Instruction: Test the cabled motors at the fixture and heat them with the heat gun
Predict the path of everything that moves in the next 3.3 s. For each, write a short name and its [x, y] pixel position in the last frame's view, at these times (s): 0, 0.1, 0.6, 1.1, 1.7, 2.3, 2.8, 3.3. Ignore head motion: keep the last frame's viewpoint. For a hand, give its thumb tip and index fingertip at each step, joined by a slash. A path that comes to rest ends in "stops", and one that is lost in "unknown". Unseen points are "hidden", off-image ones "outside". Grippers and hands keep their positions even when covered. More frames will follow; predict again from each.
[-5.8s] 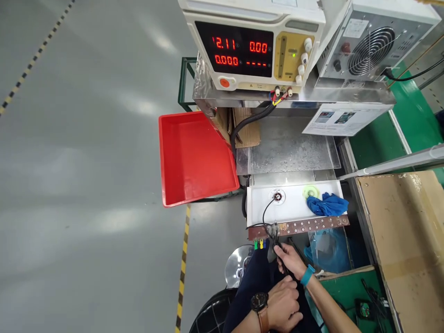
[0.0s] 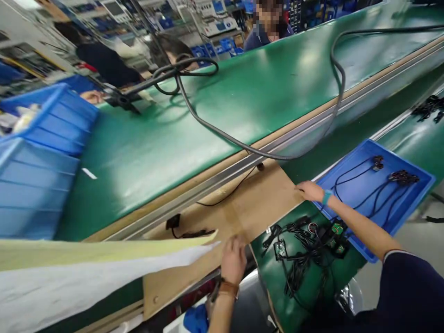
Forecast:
small motor with black cable and control box: [309, 238] [309, 238] [311, 242] [359, 250] [370, 262] outside outside outside
left hand: [242, 245]/[242, 239] [264, 258]/[264, 251] [287, 273]/[284, 267] [284, 234]/[280, 232] [288, 265]/[290, 268] outside unknown

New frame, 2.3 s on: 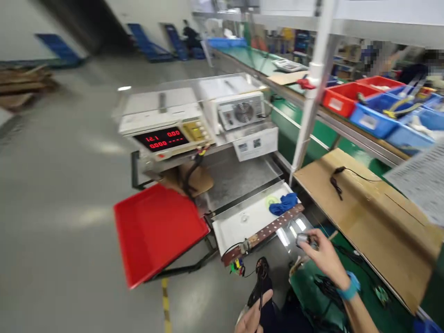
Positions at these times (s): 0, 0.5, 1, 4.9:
small motor with black cable and control box: [295, 259] [255, 250] [243, 246] [247, 226]
right hand: [302, 244]/[305, 239] [246, 221]/[245, 216] unknown

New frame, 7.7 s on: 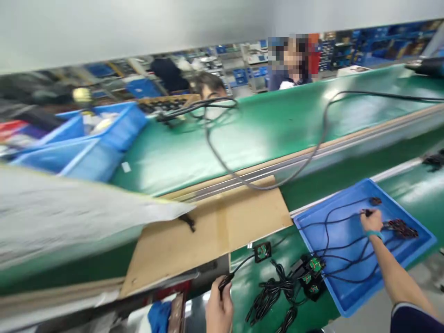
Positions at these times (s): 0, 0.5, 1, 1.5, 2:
small motor with black cable and control box: [298, 231] outside outside outside outside
right hand: [362, 210]/[368, 210] [173, 318]/[171, 302] outside outside outside

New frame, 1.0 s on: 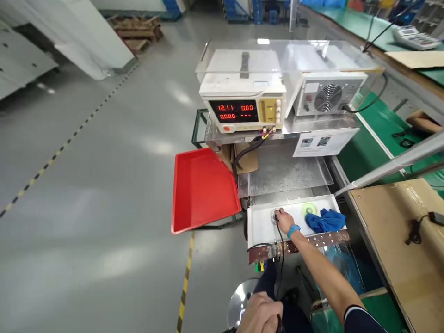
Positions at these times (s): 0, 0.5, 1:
left hand: [277, 313]/[276, 332] [300, 313]/[294, 316] [301, 318]/[297, 314]
right hand: [280, 220]/[276, 214] [281, 217]/[274, 211] [275, 271]/[278, 284]

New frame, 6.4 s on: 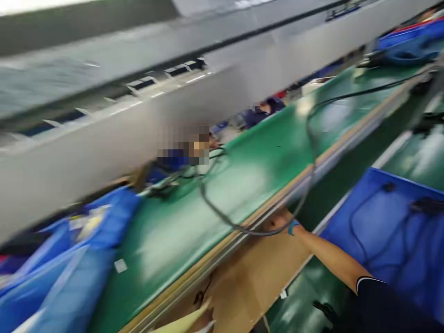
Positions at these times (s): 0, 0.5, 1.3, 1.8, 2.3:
small motor with black cable and control box: hidden [360, 238] [369, 246] outside outside

